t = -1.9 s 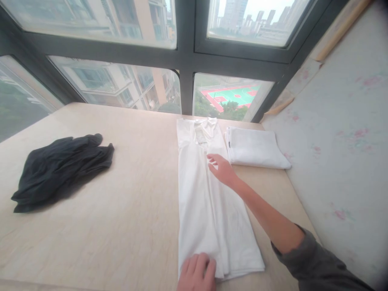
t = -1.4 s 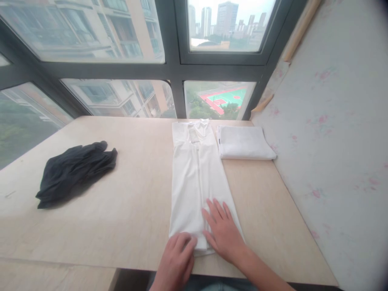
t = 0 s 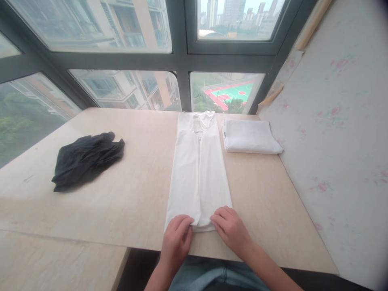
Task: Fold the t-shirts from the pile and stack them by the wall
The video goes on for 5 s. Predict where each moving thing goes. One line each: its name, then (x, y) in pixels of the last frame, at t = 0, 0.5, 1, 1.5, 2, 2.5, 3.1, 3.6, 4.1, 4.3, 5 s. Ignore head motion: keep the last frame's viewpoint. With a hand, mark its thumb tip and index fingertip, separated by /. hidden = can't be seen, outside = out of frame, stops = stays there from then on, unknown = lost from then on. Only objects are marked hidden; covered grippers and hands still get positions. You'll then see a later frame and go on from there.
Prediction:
white t-shirt: (199, 168) (199, 167) (199, 169) (200, 175) (202, 191) (204, 219) (201, 184) (199, 180) (200, 180) (200, 181) (202, 208)
left hand: (188, 226)/(194, 222) (191, 228)/(197, 224) (194, 230)/(201, 228) (189, 254)/(192, 236) (174, 275)/(189, 267) unknown
right hand: (214, 219)/(212, 223) (221, 221)/(220, 226) (210, 225)/(208, 229) (228, 255)/(221, 233) (249, 267)/(233, 266) (268, 253)/(256, 246) (225, 165)/(223, 160) (231, 209)/(223, 204) (241, 220)/(227, 216) (242, 219)/(231, 215) (257, 202)/(250, 192)

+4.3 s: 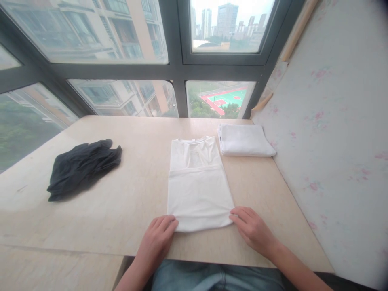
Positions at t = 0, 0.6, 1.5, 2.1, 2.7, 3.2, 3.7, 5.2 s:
white t-shirt: (198, 185) (199, 210) (196, 195) (201, 206) (197, 208) (205, 203) (246, 128) (244, 138)
left hand: (169, 228)/(178, 224) (158, 235)/(160, 230) (197, 198)/(195, 182) (178, 202)/(172, 192) (172, 199)/(171, 205) (181, 190)/(177, 186) (223, 123)/(221, 119) (212, 165)/(214, 164)
right hand: (240, 221)/(229, 218) (251, 203)/(245, 193) (204, 185)/(201, 175) (230, 193)/(232, 186) (226, 192)/(226, 194) (235, 185)/(228, 179) (274, 121)/(272, 120) (247, 167)/(243, 165)

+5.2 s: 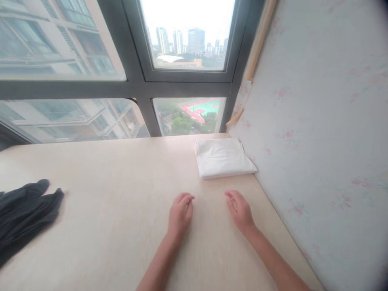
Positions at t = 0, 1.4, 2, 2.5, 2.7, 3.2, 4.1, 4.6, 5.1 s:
black sleeveless shirt: (24, 214) (24, 214) (24, 214) (24, 214) (24, 214) (24, 214) (127, 236) (163, 248) (163, 242)
left hand: (191, 199)/(194, 196) (196, 278)/(202, 264) (197, 279)/(202, 271) (198, 280)/(202, 272) (197, 279)/(203, 272) (152, 263)/(157, 247) (152, 283)/(148, 263) outside (174, 280)/(173, 275)
right hand: (231, 196)/(226, 193) (200, 275)/(195, 282) (200, 280)/(195, 289) (201, 281)/(194, 289) (201, 281)/(196, 290) (201, 286)/outside (202, 262)/(201, 251) (218, 254)/(213, 253) (209, 258)/(205, 244)

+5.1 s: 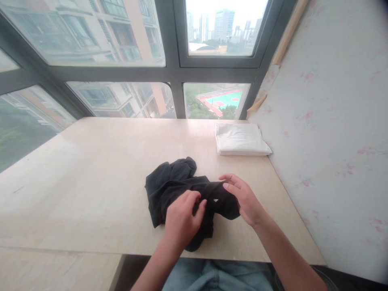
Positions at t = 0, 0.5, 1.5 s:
black sleeveless shirt: (185, 192) (192, 195) (138, 155)
left hand: (198, 198)/(197, 197) (174, 201)/(178, 194) unknown
right hand: (224, 185)/(221, 181) (244, 161)/(241, 158) unknown

